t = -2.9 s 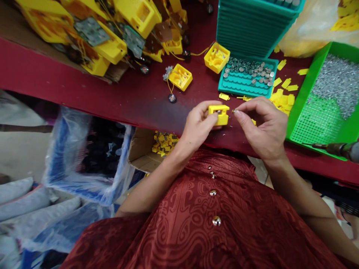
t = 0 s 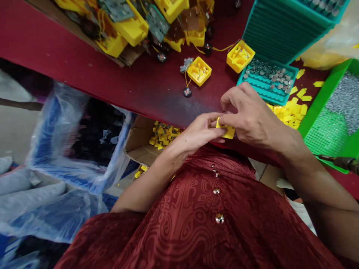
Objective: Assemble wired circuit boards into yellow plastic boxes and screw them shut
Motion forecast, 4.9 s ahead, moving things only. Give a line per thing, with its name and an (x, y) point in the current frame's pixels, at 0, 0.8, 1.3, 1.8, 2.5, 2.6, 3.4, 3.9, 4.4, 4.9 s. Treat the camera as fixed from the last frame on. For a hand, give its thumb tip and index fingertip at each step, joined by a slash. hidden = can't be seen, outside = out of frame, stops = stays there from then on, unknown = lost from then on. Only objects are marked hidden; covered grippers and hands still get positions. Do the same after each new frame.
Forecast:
yellow plastic box: (226, 129) (204, 116) (208, 115) (216, 113) (226, 116) (224, 116) (203, 109) (208, 111) (210, 114) (217, 116)
silver button battery: (227, 100) (227, 100) (227, 100) (227, 100) (227, 100) (227, 100) hidden hidden (232, 112) (217, 112)
silver button battery: hidden (224, 108) (230, 105) (217, 111) hidden hidden hidden hidden hidden hidden
left hand: (231, 134)/(236, 123) (210, 119)/(208, 105) (213, 117)/(209, 105) (222, 119)/(221, 103) (229, 113)/(230, 104) (226, 112)/(229, 104) (206, 105)/(205, 97) (210, 108)/(209, 98) (210, 110)/(211, 101) (218, 114)/(220, 105)
right hand: (211, 127)/(220, 126) (227, 107)/(220, 107) (230, 105)/(229, 109) (219, 113)/(218, 115) (245, 97)/(253, 99) (246, 98)/(251, 101) (230, 100)/(225, 106) (235, 108)/(230, 117) (233, 110)/(233, 116) (220, 113)/(218, 115)

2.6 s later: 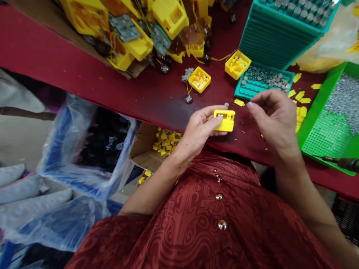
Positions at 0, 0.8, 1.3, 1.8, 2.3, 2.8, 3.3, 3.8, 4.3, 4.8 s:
yellow plastic box: (224, 120) (204, 114) (208, 115) (211, 118) (218, 120) (219, 118) (226, 126) (233, 125) (237, 125) (243, 133)
silver button battery: (227, 105) hidden hidden (233, 116) (217, 117) hidden hidden hidden hidden hidden
left hand: (226, 116)/(229, 108) (207, 110)/(205, 103) (210, 112)/(210, 104) (211, 115)/(212, 106) (218, 118)/(220, 110) (219, 121)/(220, 108) (228, 129)/(231, 117) (236, 125)/(235, 113) (241, 124)/(241, 115) (252, 136)/(246, 122)
right hand: (245, 102)/(249, 105) (230, 105)/(225, 110) (235, 112)/(231, 120) (233, 114)/(233, 120) (220, 118)/(218, 119) (222, 119)/(223, 123) (224, 125)/(237, 122) (235, 118)/(250, 118) (255, 125)/(249, 126) (253, 126)/(251, 131)

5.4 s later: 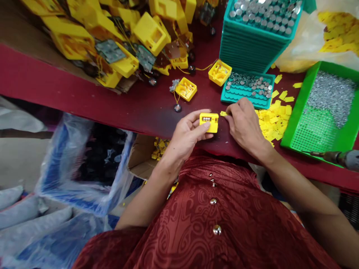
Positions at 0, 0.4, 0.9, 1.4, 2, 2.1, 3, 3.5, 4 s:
yellow plastic box: (209, 123) (210, 123) (222, 122) (227, 125) (228, 130) (227, 130) (235, 130) (255, 144) (293, 160)
small yellow battery cover: (224, 114) (224, 119) (228, 121) (230, 123) (228, 126) (227, 126) (236, 125) (258, 141) hidden
grey electric screwdriver: (348, 159) (348, 159) (348, 159) (348, 159) (348, 159) (348, 159) (348, 159) outside outside
left hand: (214, 124)/(210, 112) (216, 123)/(211, 111) (225, 127)/(222, 109) (227, 129)/(227, 112) (231, 122)/(228, 122) (230, 122)/(228, 122) (242, 133)/(236, 119) (265, 149)/(257, 135) (279, 157)/(294, 160)
right hand: (228, 114)/(225, 115) (225, 122)/(224, 120) (232, 121)/(232, 123) (234, 124)/(235, 126) (228, 122)/(236, 120) (229, 121)/(234, 116) unknown

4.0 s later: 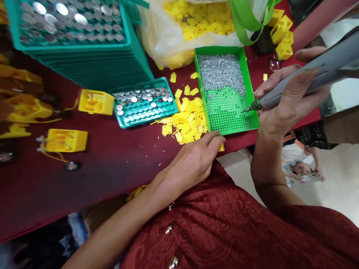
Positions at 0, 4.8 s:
yellow plastic box: (221, 146) (187, 147)
left hand: (210, 151)/(223, 145) (186, 148)/(189, 137)

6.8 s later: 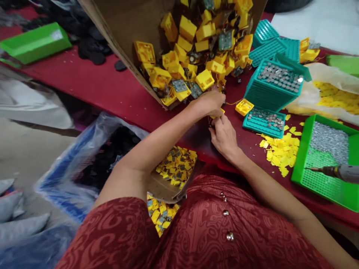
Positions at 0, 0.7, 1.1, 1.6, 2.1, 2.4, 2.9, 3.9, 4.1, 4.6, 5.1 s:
yellow plastic box: (218, 113) (227, 108) (204, 126) (223, 151) (224, 151) (227, 153) (230, 150) (234, 154) (237, 153) (243, 154) (246, 153)
small wired circuit board: hidden hidden (213, 134) (237, 152) (231, 137) (231, 138) (234, 135) (231, 138) (243, 142) (246, 145) (250, 147)
round black wired buzzer: hidden (239, 129) (234, 125) (242, 134) (245, 150) (244, 152) (241, 151) (247, 148) (245, 154) (243, 156) (246, 155)
left hand: (220, 115)/(224, 109) (226, 113)/(227, 102) (213, 129)/(200, 134) (225, 138)/(234, 150) (228, 140)/(230, 148) (231, 142)/(232, 150) (230, 139)/(231, 142) (230, 146)/(233, 146) (234, 147)/(237, 145) (244, 150)/(241, 144) (252, 152)/(246, 144)
right hand: (213, 128)/(210, 123) (237, 129)/(238, 127) (231, 127)/(228, 124) (243, 131)/(238, 129) (247, 150)/(242, 148) (247, 152)/(245, 151) (245, 151)/(241, 155) (248, 148)/(244, 150) (246, 154)/(242, 154) (245, 157)/(239, 157) (248, 158)/(241, 159)

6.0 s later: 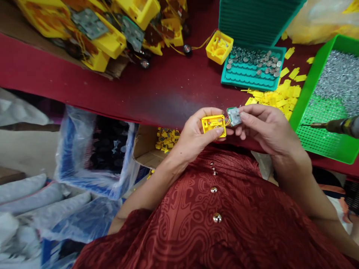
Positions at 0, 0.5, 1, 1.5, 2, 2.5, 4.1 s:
yellow plastic box: (214, 126) (200, 122) (205, 126) (214, 127) (217, 123) (220, 120) (246, 119)
small wired circuit board: (234, 116) (201, 121) (203, 140) (216, 129) (220, 125) (220, 124) (246, 120)
left hand: (234, 128)/(219, 114) (196, 113)/(204, 110) (213, 130)/(211, 112) (220, 138)/(219, 112) (226, 137)/(222, 111) (229, 134)/(226, 107) (260, 119)/(251, 108)
right hand: (237, 113)/(234, 117) (205, 125)/(205, 127) (215, 137)/(204, 140) (224, 126)/(217, 125) (226, 122)/(222, 123) (227, 121)/(227, 125) outside

